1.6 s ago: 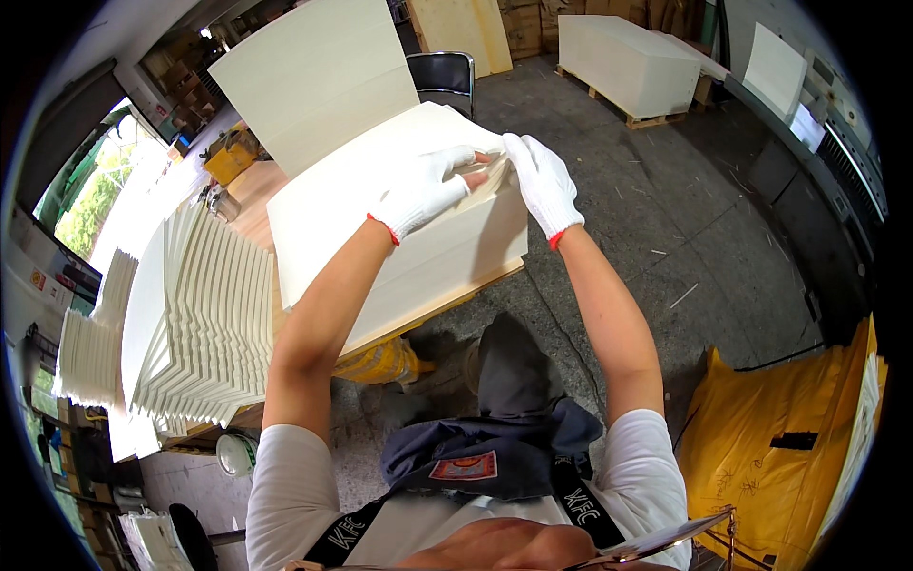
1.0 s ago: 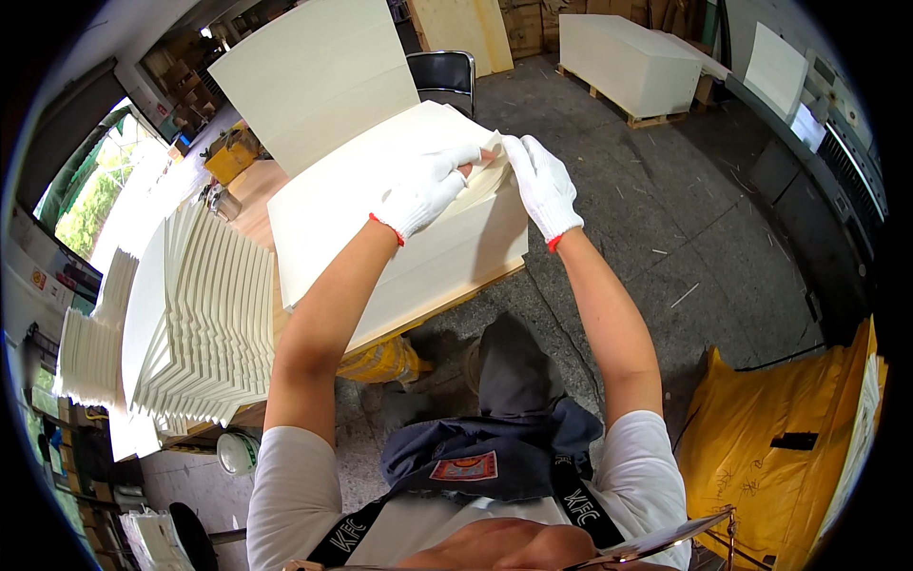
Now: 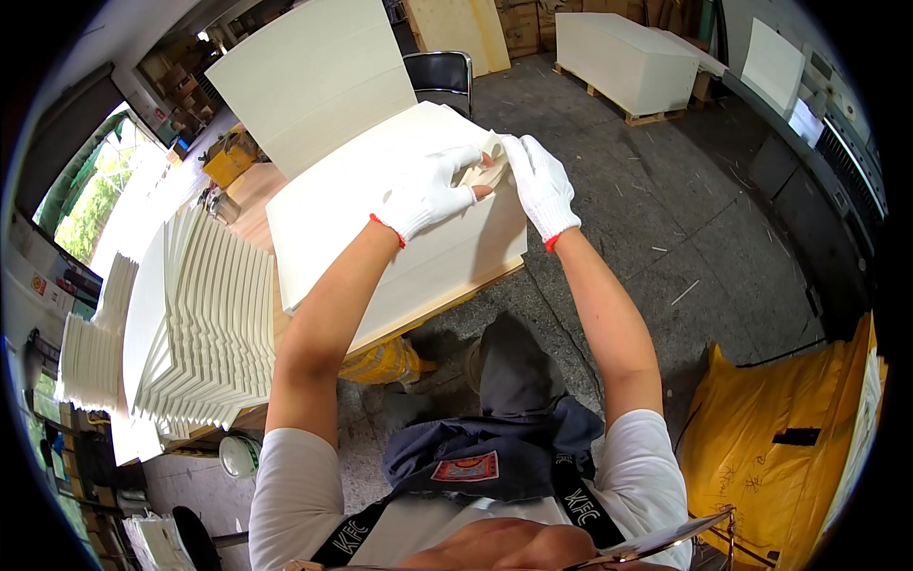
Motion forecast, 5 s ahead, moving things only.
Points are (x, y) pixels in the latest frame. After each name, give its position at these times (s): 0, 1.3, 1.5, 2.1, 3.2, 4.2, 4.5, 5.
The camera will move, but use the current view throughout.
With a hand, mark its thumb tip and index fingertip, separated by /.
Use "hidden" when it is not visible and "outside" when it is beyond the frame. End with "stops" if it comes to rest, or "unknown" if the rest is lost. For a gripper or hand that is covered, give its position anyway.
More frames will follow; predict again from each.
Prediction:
right hand: (511, 141)/(513, 156) (511, 141)/(519, 171) (513, 141)/(518, 168) (501, 178)/(528, 178) (511, 144)/(513, 160) (511, 145)/(514, 159) (513, 139)/(515, 164) (510, 171)/(528, 170)

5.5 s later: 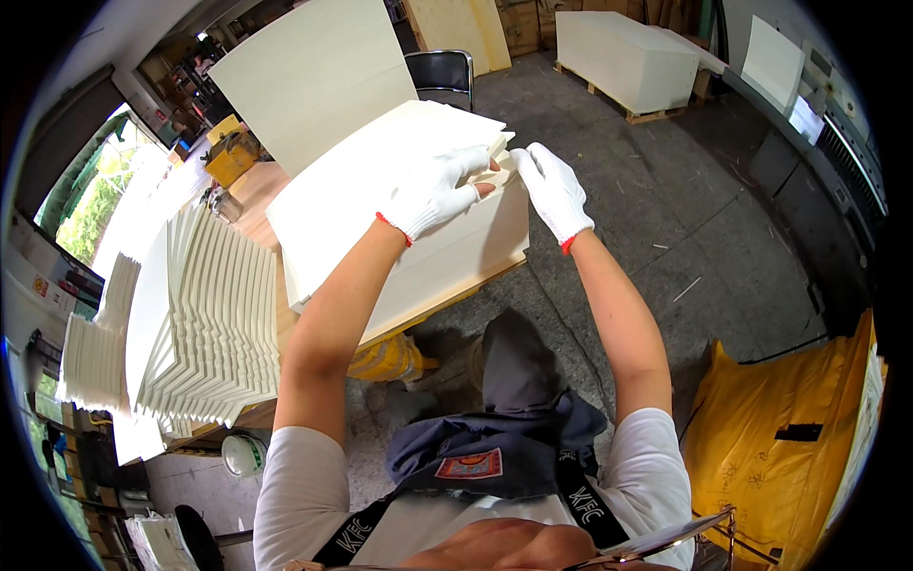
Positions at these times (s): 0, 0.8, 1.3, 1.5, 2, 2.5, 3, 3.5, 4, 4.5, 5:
left hand: (485, 188)/(488, 170) (476, 190)/(494, 164) (480, 170)/(482, 154) (475, 172)/(480, 155) (478, 181)/(479, 159) (480, 177)/(486, 157) (479, 176)/(484, 160) (480, 184)/(485, 165) (485, 187)/(490, 168) (474, 181)/(490, 148) (390, 298)/(392, 287)
right hand: (517, 152)/(525, 169) (505, 174)/(532, 180) (502, 166)/(525, 160) (500, 142)/(507, 157) (515, 140)/(513, 157) (510, 142)/(513, 152) (512, 143)/(514, 151) (514, 143)/(515, 152) (512, 146)/(514, 154) (533, 122)/(525, 126) (410, 191)/(410, 193)

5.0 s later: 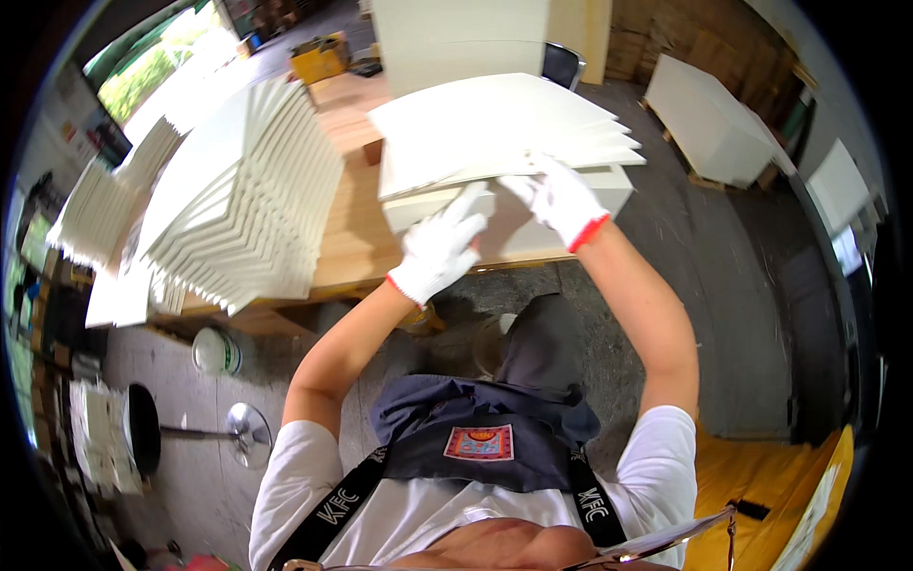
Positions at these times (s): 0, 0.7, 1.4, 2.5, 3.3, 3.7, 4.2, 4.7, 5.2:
fanned bunch of white paper sheets: (496, 131) (521, 237) (168, 131) (198, 152) stops
left hand: (473, 238)/(481, 229) (437, 266)/(444, 243) (138, 186)/(146, 176) (221, 280)/(217, 237) (568, 184)/(574, 166) (574, 166)/(583, 159) (586, 176)/(586, 154) (586, 177)/(589, 161) (583, 172)/(585, 162)
right hand: (534, 151)/(523, 154) (638, 279)/(619, 263) (215, 121)/(226, 130) (428, 280)/(416, 293) (606, 174)/(623, 188) (619, 140)/(612, 170) (628, 150)/(618, 159) stops

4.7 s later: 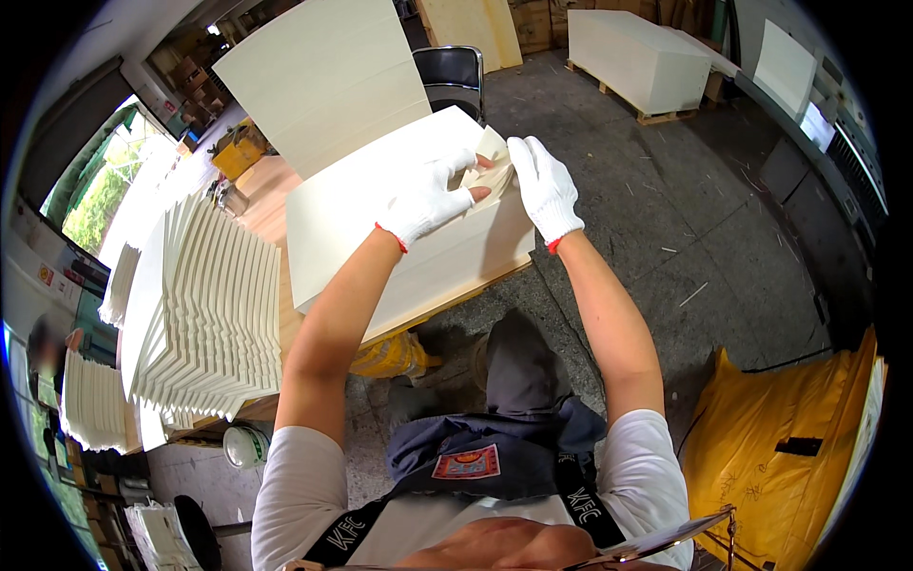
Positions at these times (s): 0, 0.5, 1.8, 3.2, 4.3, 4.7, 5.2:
left hand: (482, 191)/(484, 170) (479, 186)/(482, 172) (484, 198)/(503, 167) (482, 179)/(493, 155) (488, 191)/(491, 171) stops
right hand: (516, 143)/(522, 157) (517, 143)/(521, 156) (530, 151)/(542, 165) (519, 147)/(518, 159) (519, 148)/(521, 159) (517, 185)/(538, 176) (517, 150)/(521, 172)

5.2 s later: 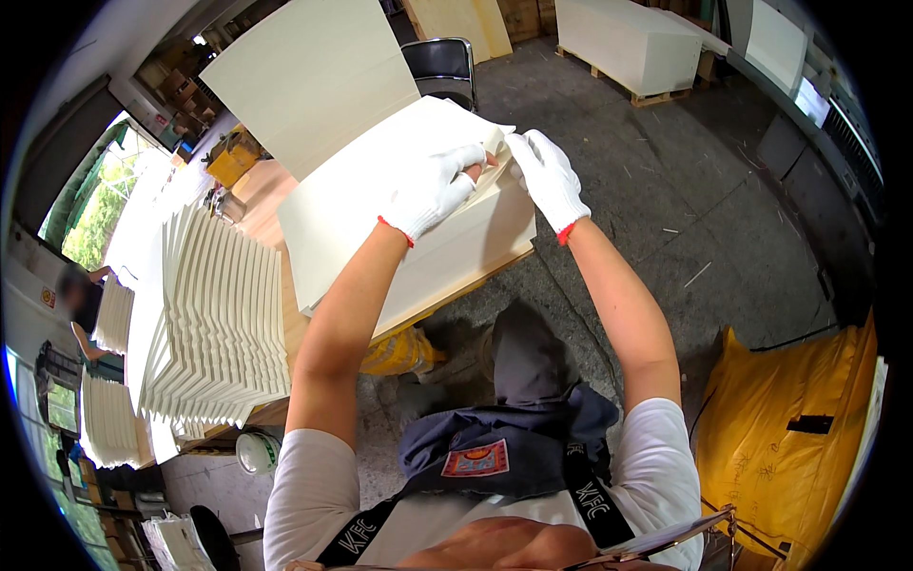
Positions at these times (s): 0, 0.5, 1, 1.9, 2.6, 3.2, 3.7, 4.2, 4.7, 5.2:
left hand: (480, 172)/(487, 166) (481, 188)/(494, 158) (483, 169)/(489, 151) (486, 175)/(489, 154) (486, 182)/(493, 162) (483, 173)/(493, 164) (482, 178)/(501, 165) (490, 186)/(501, 166) (487, 194)/(506, 170) (480, 173)/(478, 158)
right hand: (512, 138)/(517, 159) (515, 156)/(543, 171) (504, 154)/(525, 155) (515, 140)/(517, 155) (517, 142)/(520, 153) (516, 141)/(522, 157) (514, 165)/(529, 162) (532, 146)/(541, 159) (528, 161)/(538, 173) (507, 170)/(529, 166)

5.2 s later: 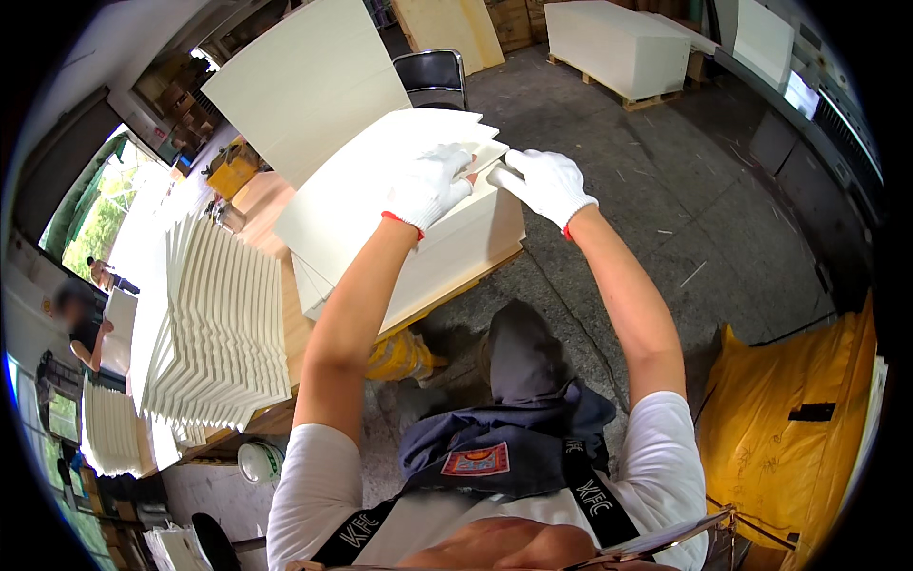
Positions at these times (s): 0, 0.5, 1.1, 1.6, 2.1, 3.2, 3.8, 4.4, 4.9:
fanned bunch of white paper sheets: (374, 188) (375, 187) (374, 187) (374, 187) (374, 188) (376, 189) (404, 239) (249, 312) (112, 305)
left hand: (469, 178)/(467, 164) (474, 189)/(477, 166) (476, 189)/(478, 168) (469, 180)/(478, 166) (478, 192)/(481, 170) (425, 217)/(430, 206) (317, 309)/(364, 283) (245, 402)/(238, 382) (124, 357)/(124, 346)
right hand: (494, 174)/(517, 169) (504, 144)/(502, 160) (502, 147)/(504, 155) (500, 148)/(507, 159) (502, 148)/(508, 160) (442, 175)/(433, 190) (515, 227)/(508, 236) (373, 226)/(361, 212) (141, 288)/(154, 293)

